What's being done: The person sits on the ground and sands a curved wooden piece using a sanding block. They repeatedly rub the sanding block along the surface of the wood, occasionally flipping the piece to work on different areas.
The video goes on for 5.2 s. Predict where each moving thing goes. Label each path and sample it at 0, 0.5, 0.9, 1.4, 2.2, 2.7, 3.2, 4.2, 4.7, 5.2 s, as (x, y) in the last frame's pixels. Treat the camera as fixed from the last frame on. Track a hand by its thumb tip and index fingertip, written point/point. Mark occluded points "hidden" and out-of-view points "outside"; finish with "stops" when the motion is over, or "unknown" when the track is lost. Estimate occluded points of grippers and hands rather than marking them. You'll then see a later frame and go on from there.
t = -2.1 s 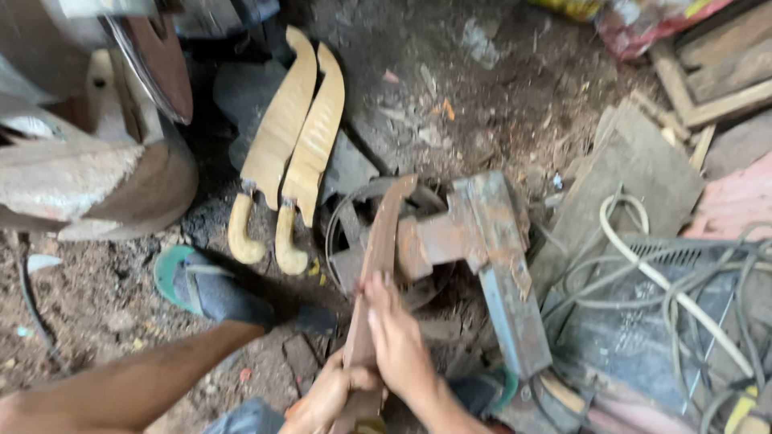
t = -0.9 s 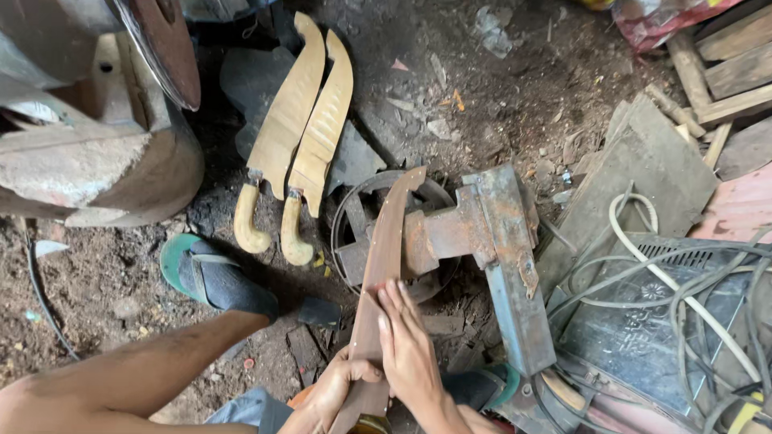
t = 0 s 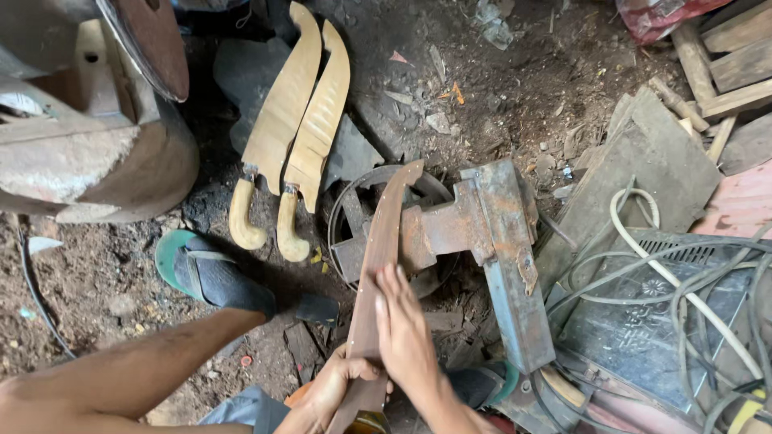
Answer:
curved brown wooden knife sheath: (373, 289) (375, 296) (377, 298) (381, 295) (387, 280) (402, 287) (358, 301) (375, 283) stops
reddish sandpaper pad: (384, 280) (397, 269) (379, 221) (386, 227) (386, 266) (398, 274) (353, 286) (389, 246) (384, 342) (383, 344)
left hand: (374, 371)/(387, 356) (373, 370)/(385, 356) (376, 370)/(390, 360) (378, 371)/(388, 357) (364, 350)/(359, 322) (403, 291)/(408, 269) (320, 335)/(329, 326) (349, 314)/(394, 335) (349, 319)/(383, 326) (348, 320)/(376, 326)
right hand: (381, 301)/(381, 273) (390, 288)/(386, 258) (379, 242)/(382, 216) (372, 236)/(380, 218) (370, 295)/(380, 253) (376, 299)/(379, 258) (347, 326)/(344, 278) (393, 273)/(394, 244) (375, 357)/(380, 320) (376, 362)/(379, 326)

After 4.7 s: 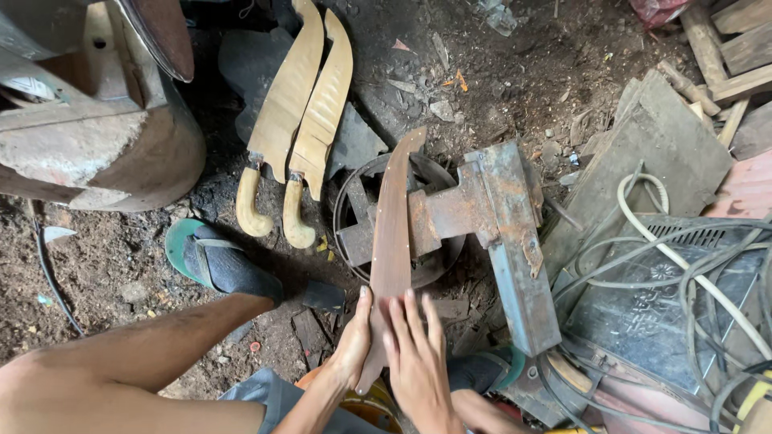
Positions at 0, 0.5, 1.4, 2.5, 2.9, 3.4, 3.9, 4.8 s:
reddish sandpaper pad: (398, 309) (397, 311) (400, 335) (406, 347) (433, 258) (362, 354) (357, 336) (368, 299)
left hand: (363, 287)/(395, 296) (363, 287)/(388, 296) (364, 284)/(393, 301) (367, 279)/(390, 295) (364, 278)/(406, 295) (360, 283)/(403, 311) (357, 288)/(398, 300) (361, 288)/(392, 293)
right hand: (389, 322)/(395, 288) (390, 328)/(393, 294) (401, 351)/(401, 317) (405, 352)/(411, 316) (435, 261)/(432, 245) (370, 384)/(369, 343) (359, 371)/(358, 329) (371, 336)/(371, 297)

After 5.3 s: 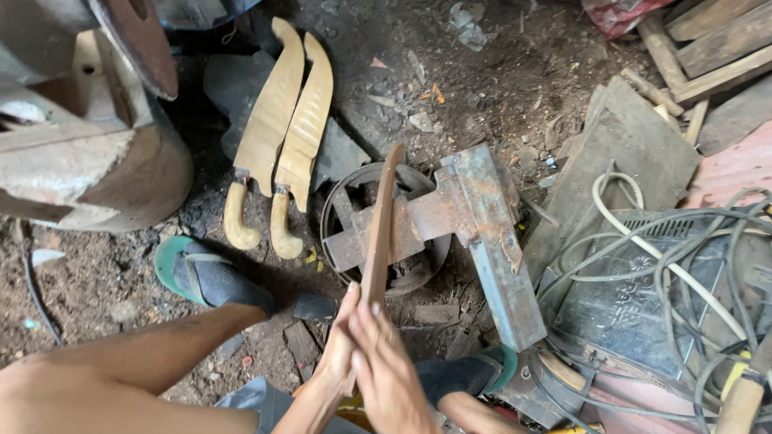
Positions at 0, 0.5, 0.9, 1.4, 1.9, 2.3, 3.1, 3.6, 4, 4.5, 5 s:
reddish sandpaper pad: (356, 322) (366, 322) (363, 270) (362, 254) (371, 216) (354, 297) (370, 184) (366, 249) (365, 256) (384, 139) (367, 215)
left hand: (349, 291)/(379, 299) (351, 291)/(378, 290) (348, 294)/(373, 290) (351, 294)/(381, 293) (356, 292)/(387, 317) (346, 296)/(370, 285) (357, 284)/(396, 303) (356, 289)/(390, 304) (355, 292)/(389, 291) (362, 289)/(400, 311) (361, 284)/(400, 304)
right hand: (359, 349)/(357, 314) (369, 346)/(363, 314) (364, 300)/(363, 267) (366, 291)/(366, 257) (372, 241)/(368, 215) (363, 310)/(353, 281) (375, 207)/(373, 183) (367, 265)/(363, 237) (363, 270)/(363, 240) (375, 142)/(377, 130) (368, 230)/(367, 205)

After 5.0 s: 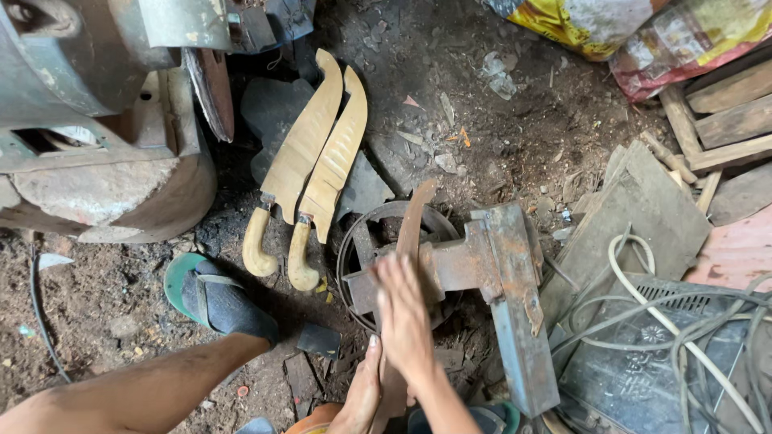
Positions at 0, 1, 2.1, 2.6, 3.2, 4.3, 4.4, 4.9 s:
curved brown wooden knife sheath: (397, 307) (397, 310) (398, 305) (396, 315) (392, 326) (392, 321) stops
reddish sandpaper pad: (386, 270) (409, 197) (417, 182) (376, 383) (398, 296) (388, 312) (377, 360) (401, 276)
left hand: (370, 335)/(406, 358) (368, 344)/(402, 362) (370, 339)/(404, 362) (364, 343)/(403, 352) (371, 342)/(393, 362) (368, 353)/(390, 365) (364, 352)/(387, 360) (366, 344)/(385, 368)
right hand: (386, 287)/(386, 259) (401, 204)/(406, 189) (411, 182)/(416, 171) (376, 395)/(380, 361) (404, 329)/(404, 295) (389, 349)/(388, 315) (374, 394)/(379, 356) (406, 300)/(401, 270)

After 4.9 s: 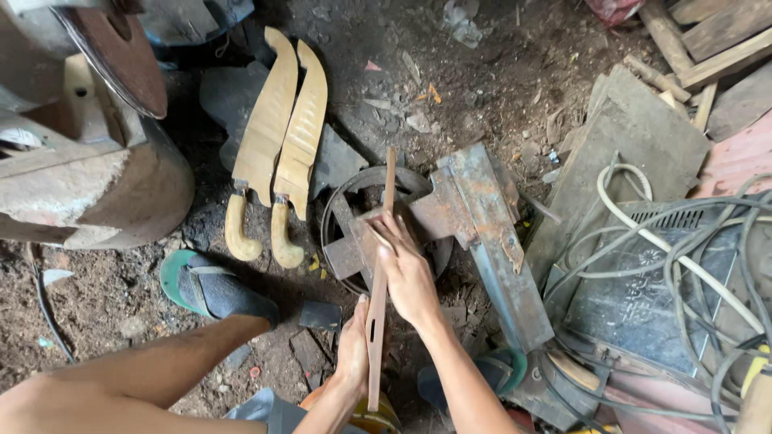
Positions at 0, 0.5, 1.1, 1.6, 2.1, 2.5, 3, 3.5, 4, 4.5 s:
curved brown wooden knife sheath: (380, 277) (376, 271) (385, 277) (387, 272) (388, 281) (385, 280) (392, 280) (394, 277) (397, 275) (391, 265)
reddish sandpaper pad: (381, 229) (372, 355) (383, 357) (384, 351) (385, 379) (391, 238) (400, 214) (404, 239) (390, 313) (421, 250)
left hand: (361, 302)/(382, 324) (354, 300)/(378, 316) (359, 307)/(384, 316) (362, 303)/(387, 317) (366, 308)/(389, 322) (363, 309)/(389, 324) (369, 307)/(395, 322) (372, 305)/(399, 320) (370, 304)/(399, 315) (373, 309)/(371, 312)
right hand: (388, 252)/(382, 224) (371, 378)/(378, 341) (377, 378)/(384, 342) (383, 365)/(387, 331) (383, 394)/(386, 356) (393, 258)/(391, 234) (399, 229)/(403, 211) (403, 251)/(403, 229) (393, 317)/(396, 285) (421, 278)/(422, 248)

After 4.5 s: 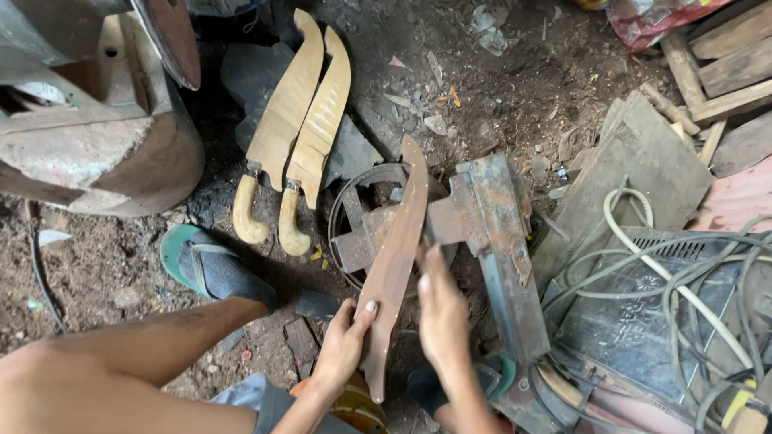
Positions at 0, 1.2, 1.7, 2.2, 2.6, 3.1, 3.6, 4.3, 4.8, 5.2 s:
curved brown wooden knife sheath: (392, 268) (385, 266) (391, 257) (391, 264) (393, 261) (397, 248) (400, 204) (414, 224) (386, 239) (375, 239)
reddish sandpaper pad: (426, 256) (392, 213) (390, 248) (394, 240) (385, 283) (436, 244) (425, 284) (425, 292) (390, 317) (385, 313)
left hand: (371, 310)/(366, 313) (359, 299)/(388, 310) (361, 297)/(390, 307) (362, 297)/(393, 317) (359, 295)/(380, 304) (362, 285)/(392, 304) (392, 223)/(400, 220) (404, 244)/(411, 242) (382, 250)/(388, 247) (369, 247)/(370, 251)
right hand: (424, 283)/(427, 254) (390, 233)/(398, 209) (386, 272)/(388, 245) (391, 258)/(398, 235) (379, 297)/(387, 267) (448, 256)/(433, 238) (426, 302)/(425, 262) (417, 311)/(427, 268) (393, 334)/(400, 293) (389, 325)/(394, 288)

